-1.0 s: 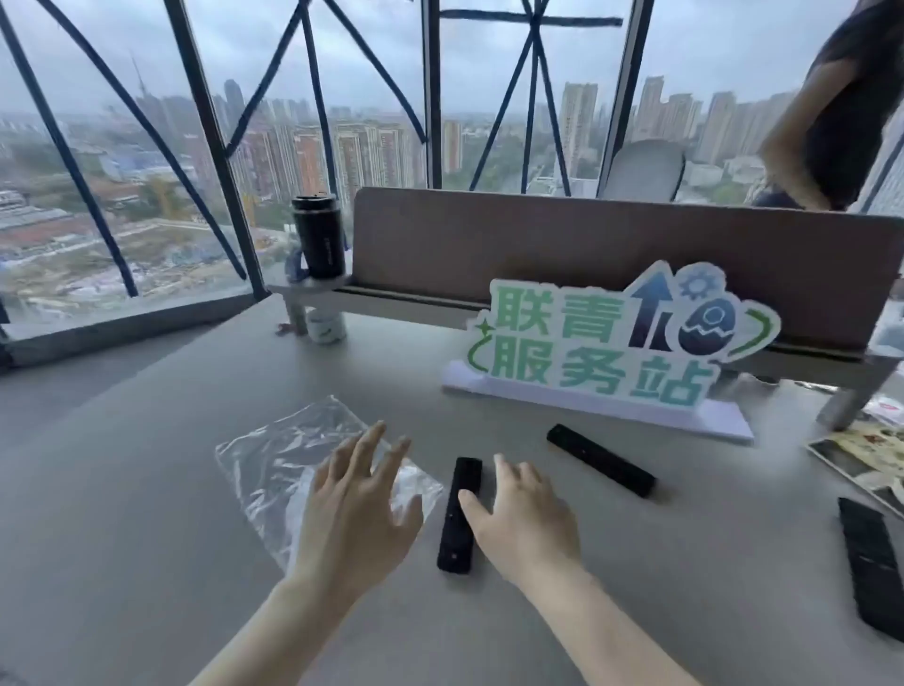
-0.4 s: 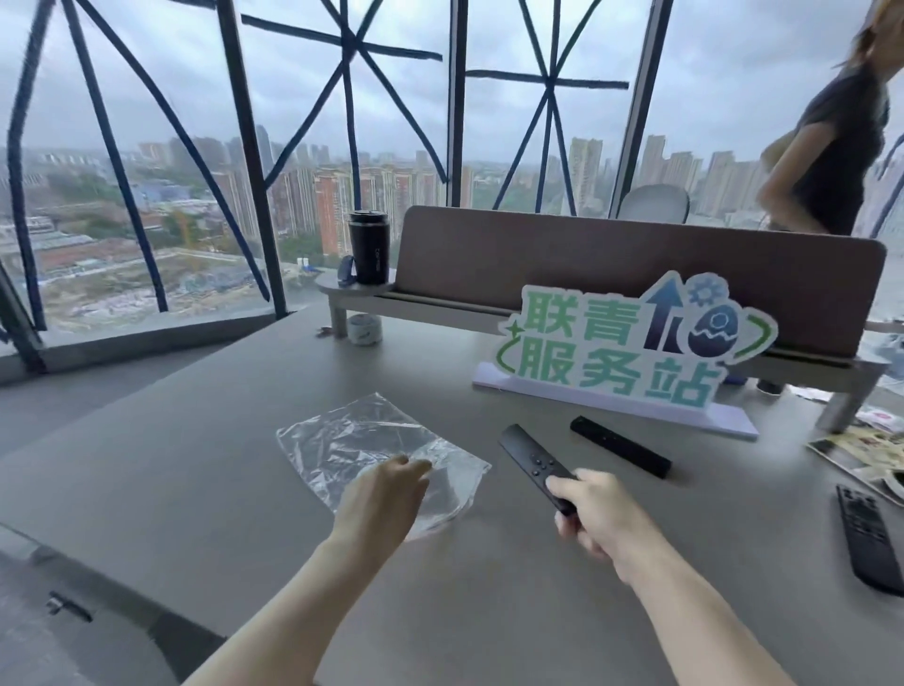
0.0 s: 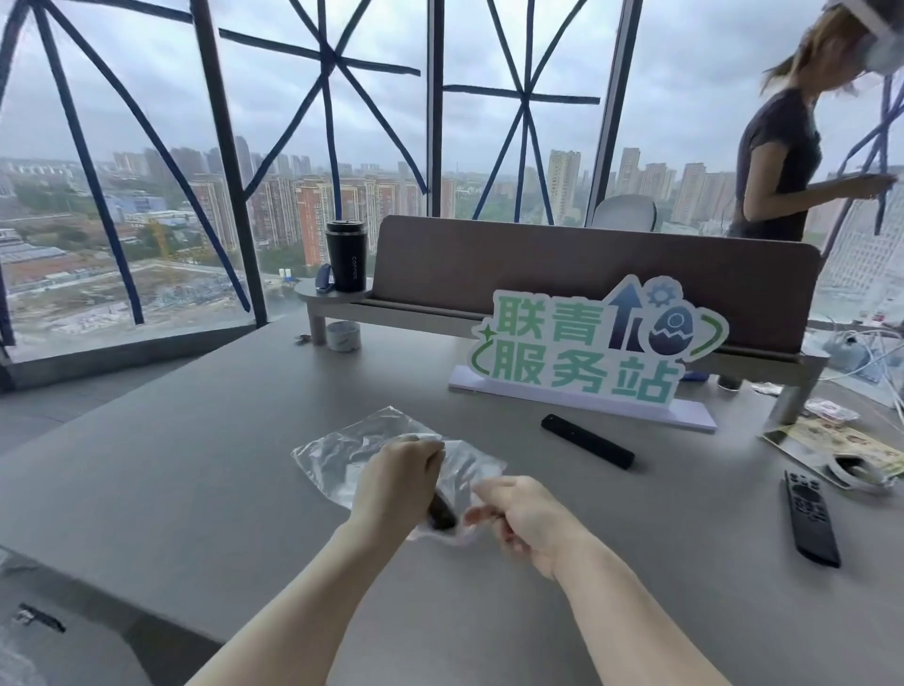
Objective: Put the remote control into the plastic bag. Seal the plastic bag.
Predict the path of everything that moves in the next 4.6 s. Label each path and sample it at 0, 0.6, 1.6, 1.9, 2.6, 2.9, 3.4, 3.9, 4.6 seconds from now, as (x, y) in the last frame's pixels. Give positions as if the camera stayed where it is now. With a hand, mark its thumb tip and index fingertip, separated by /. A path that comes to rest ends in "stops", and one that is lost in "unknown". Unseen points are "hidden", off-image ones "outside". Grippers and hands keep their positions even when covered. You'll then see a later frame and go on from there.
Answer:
clear plastic zip bag: (388, 467) (431, 451) (463, 474) (497, 481) (484, 495) (473, 501) (480, 491) (552, 491) (604, 497)
wide black remote control with many buttons: (811, 518) (811, 518) (806, 508) (796, 514) (523, 524) (493, 510) hidden hidden hidden
left hand: (435, 452)/(431, 468) (478, 429)/(483, 429) (537, 463)/(543, 473) (572, 458)/(576, 452) (538, 472)/(543, 463) (514, 497)/(516, 480) (410, 480)/(430, 465) (449, 380)/(453, 365) (521, 364)/(516, 363)
right hand: (478, 488)/(467, 504) (601, 454)/(613, 453) (781, 504)/(805, 512) (793, 525)/(817, 542) (559, 531)/(553, 561) (564, 522)/(575, 491) (577, 463)/(561, 448) (626, 358)/(609, 349) (534, 365)/(546, 369)

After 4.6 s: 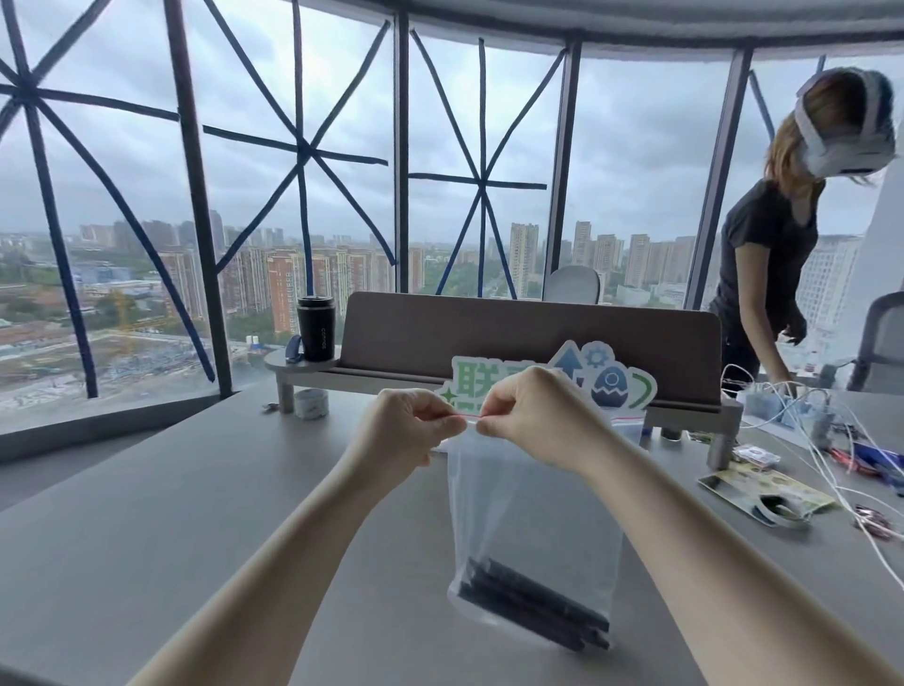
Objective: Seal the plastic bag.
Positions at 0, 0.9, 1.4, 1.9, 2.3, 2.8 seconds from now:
clear plastic zip bag: (534, 535) (543, 530) (499, 516) (467, 492) (427, 487) (341, 398)
left hand: (464, 423)/(460, 422) (489, 406)/(488, 409) (438, 385)/(440, 390) (392, 371)/(395, 377) (356, 375)/(359, 382) (278, 368)/(277, 364)
right hand: (473, 422)/(484, 425) (496, 409)/(503, 418) (530, 406)/(540, 424) (553, 400)/(559, 414) (497, 370)/(514, 387) (378, 371)/(387, 382)

